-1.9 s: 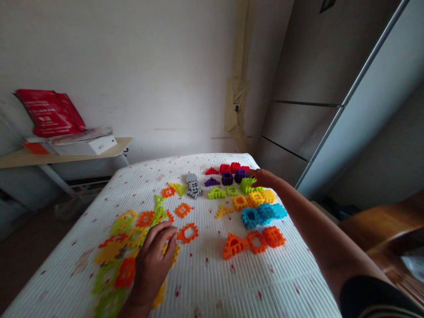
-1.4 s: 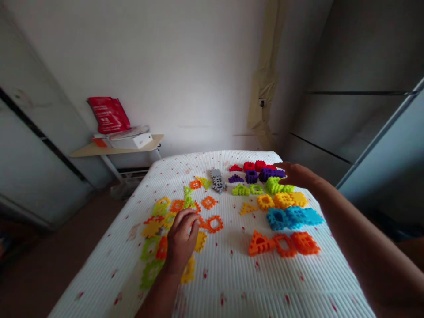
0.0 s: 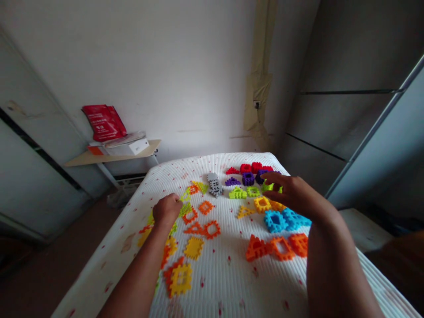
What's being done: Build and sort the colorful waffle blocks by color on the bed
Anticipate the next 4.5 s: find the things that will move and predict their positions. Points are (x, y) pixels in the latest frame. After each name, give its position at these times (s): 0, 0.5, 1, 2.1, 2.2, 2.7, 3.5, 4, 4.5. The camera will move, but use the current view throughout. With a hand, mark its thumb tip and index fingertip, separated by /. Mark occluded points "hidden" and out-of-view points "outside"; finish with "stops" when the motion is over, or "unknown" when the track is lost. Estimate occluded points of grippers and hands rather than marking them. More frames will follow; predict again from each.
green triangle waffle block: (185, 198) (205, 207) (203, 209) (208, 220) (207, 220) (234, 188) (235, 189) stops
left hand: (178, 203)/(179, 203) (198, 215)/(199, 210) (203, 220)/(200, 211) (200, 220)/(197, 223) (201, 220)/(198, 224) (197, 217)/(194, 216) (197, 218)/(195, 217) (190, 216)/(190, 215) (185, 215)/(182, 210)
right hand: (266, 192)/(260, 181) (235, 206)/(227, 202) (213, 211)/(215, 217) (210, 217)/(206, 215) (210, 219)/(207, 215) (239, 190)/(233, 180) (240, 192)/(234, 183) (242, 188)/(234, 178) (254, 199)/(246, 185)

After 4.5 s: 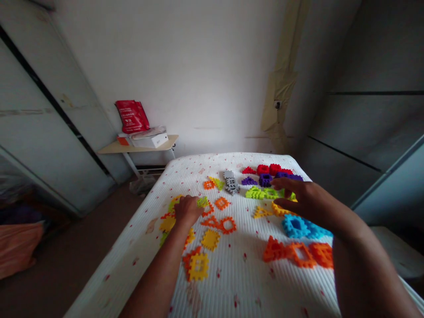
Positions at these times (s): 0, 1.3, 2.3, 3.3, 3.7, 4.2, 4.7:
green triangle waffle block: (202, 202) (235, 207) (256, 188) stops
green triangle waffle block: (218, 183) (218, 183) (218, 183) (218, 183) (221, 184) (221, 189) (220, 196)
orange square waffle block: (209, 185) (209, 185) (209, 185) (209, 185) (204, 187) (200, 190) (197, 193)
left hand: (203, 207)/(200, 202) (230, 208)/(229, 214) (221, 217)/(222, 218) (215, 208)/(218, 206) (218, 190)/(224, 183) (216, 192)/(219, 194) (214, 200)/(212, 198)
right hand: (278, 199)/(270, 185) (242, 208)/(236, 209) (265, 190)/(258, 187) (265, 189)/(261, 184) (275, 187)/(272, 182) (289, 185)/(287, 181) (251, 205)/(245, 201)

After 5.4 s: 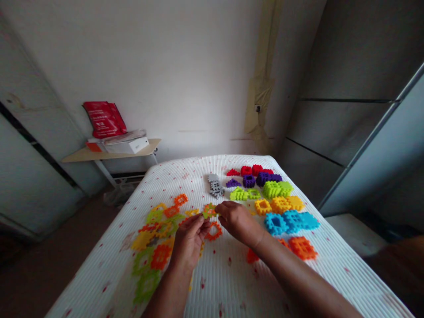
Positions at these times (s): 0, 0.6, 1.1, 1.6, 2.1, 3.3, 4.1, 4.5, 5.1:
green triangle waffle block: (209, 211) (238, 187) (239, 190) stops
green square waffle block: (154, 216) (154, 216) (154, 216) hidden hidden hidden (202, 224) (208, 233) (275, 180)
left hand: (205, 218)/(202, 216) (200, 218)/(198, 215) (198, 217)/(195, 215) (168, 219)/(170, 216) (145, 226)/(143, 220) unknown
right hand: (223, 214)/(219, 218) (249, 188)/(244, 187) (247, 189)/(244, 189) (251, 191)/(248, 188) (258, 201)/(256, 193) (272, 193)/(270, 189) (217, 229)/(212, 212) (216, 247)/(205, 224) (276, 188)/(269, 175)

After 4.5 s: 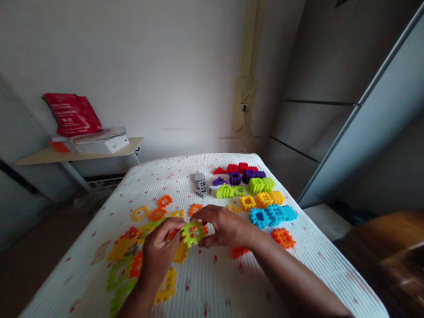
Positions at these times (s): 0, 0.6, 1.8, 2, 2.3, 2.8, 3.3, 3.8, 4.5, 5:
green square waffle block: (192, 233) (259, 177) (254, 183) (254, 183) (254, 183) (254, 183) hidden hidden hidden hidden
solid yellow square waffle block: (120, 250) (120, 250) (120, 250) (120, 250) (120, 250) (116, 251) (120, 249) (141, 236) (193, 222) (202, 220)
left hand: (179, 230)/(183, 228) (166, 226)/(163, 222) (143, 225)/(140, 222) (120, 241)/(121, 237) (112, 260)/(117, 253) (113, 259)/(108, 254) (117, 257)/(111, 256) (134, 246)/(125, 245) (190, 233)/(184, 232) (180, 231)/(178, 230)
right hand: (200, 247)/(188, 224) (260, 184)/(254, 172) (263, 181)/(259, 169) (260, 180)/(256, 167) (250, 192)/(247, 176) (256, 202)/(250, 184) (252, 201)/(248, 185) (194, 242)/(184, 224) (197, 230)/(190, 214) (208, 232)/(201, 207)

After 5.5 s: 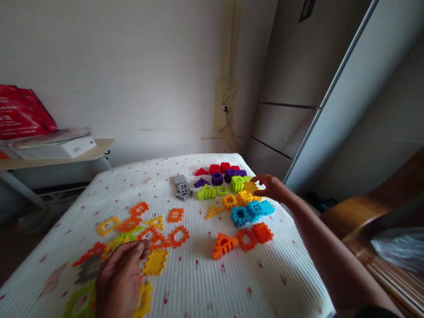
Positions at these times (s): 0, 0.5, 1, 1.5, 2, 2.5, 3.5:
solid yellow square waffle block: (251, 187) (256, 191) (255, 192) (254, 194) (252, 198) stops
left hand: (143, 243)/(138, 244) (144, 243)/(136, 244) (140, 243)/(135, 244) (67, 307)/(69, 301) outside/(79, 307) outside/(85, 305) outside/(78, 309)
right hand: (253, 194)/(249, 183) (262, 196)/(256, 186) (264, 197)/(255, 185) (237, 205)/(228, 192) (175, 292)/(160, 298) (164, 277)/(157, 273) (162, 279)/(158, 257)

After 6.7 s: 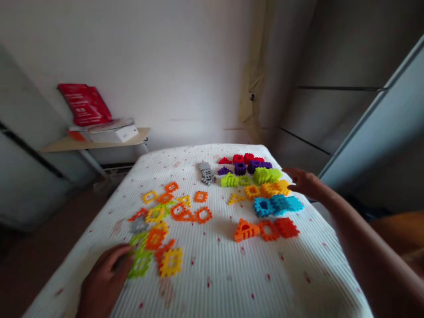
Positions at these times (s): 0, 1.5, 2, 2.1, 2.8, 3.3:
yellow square waffle block with window: (172, 261) (273, 180) (271, 185) (272, 185) (268, 188) (265, 190)
right hand: (288, 186)/(280, 173) (274, 187)/(267, 169) (278, 190)/(267, 175) (278, 191)/(266, 176) (259, 192)/(253, 183) (177, 234)/(164, 234)

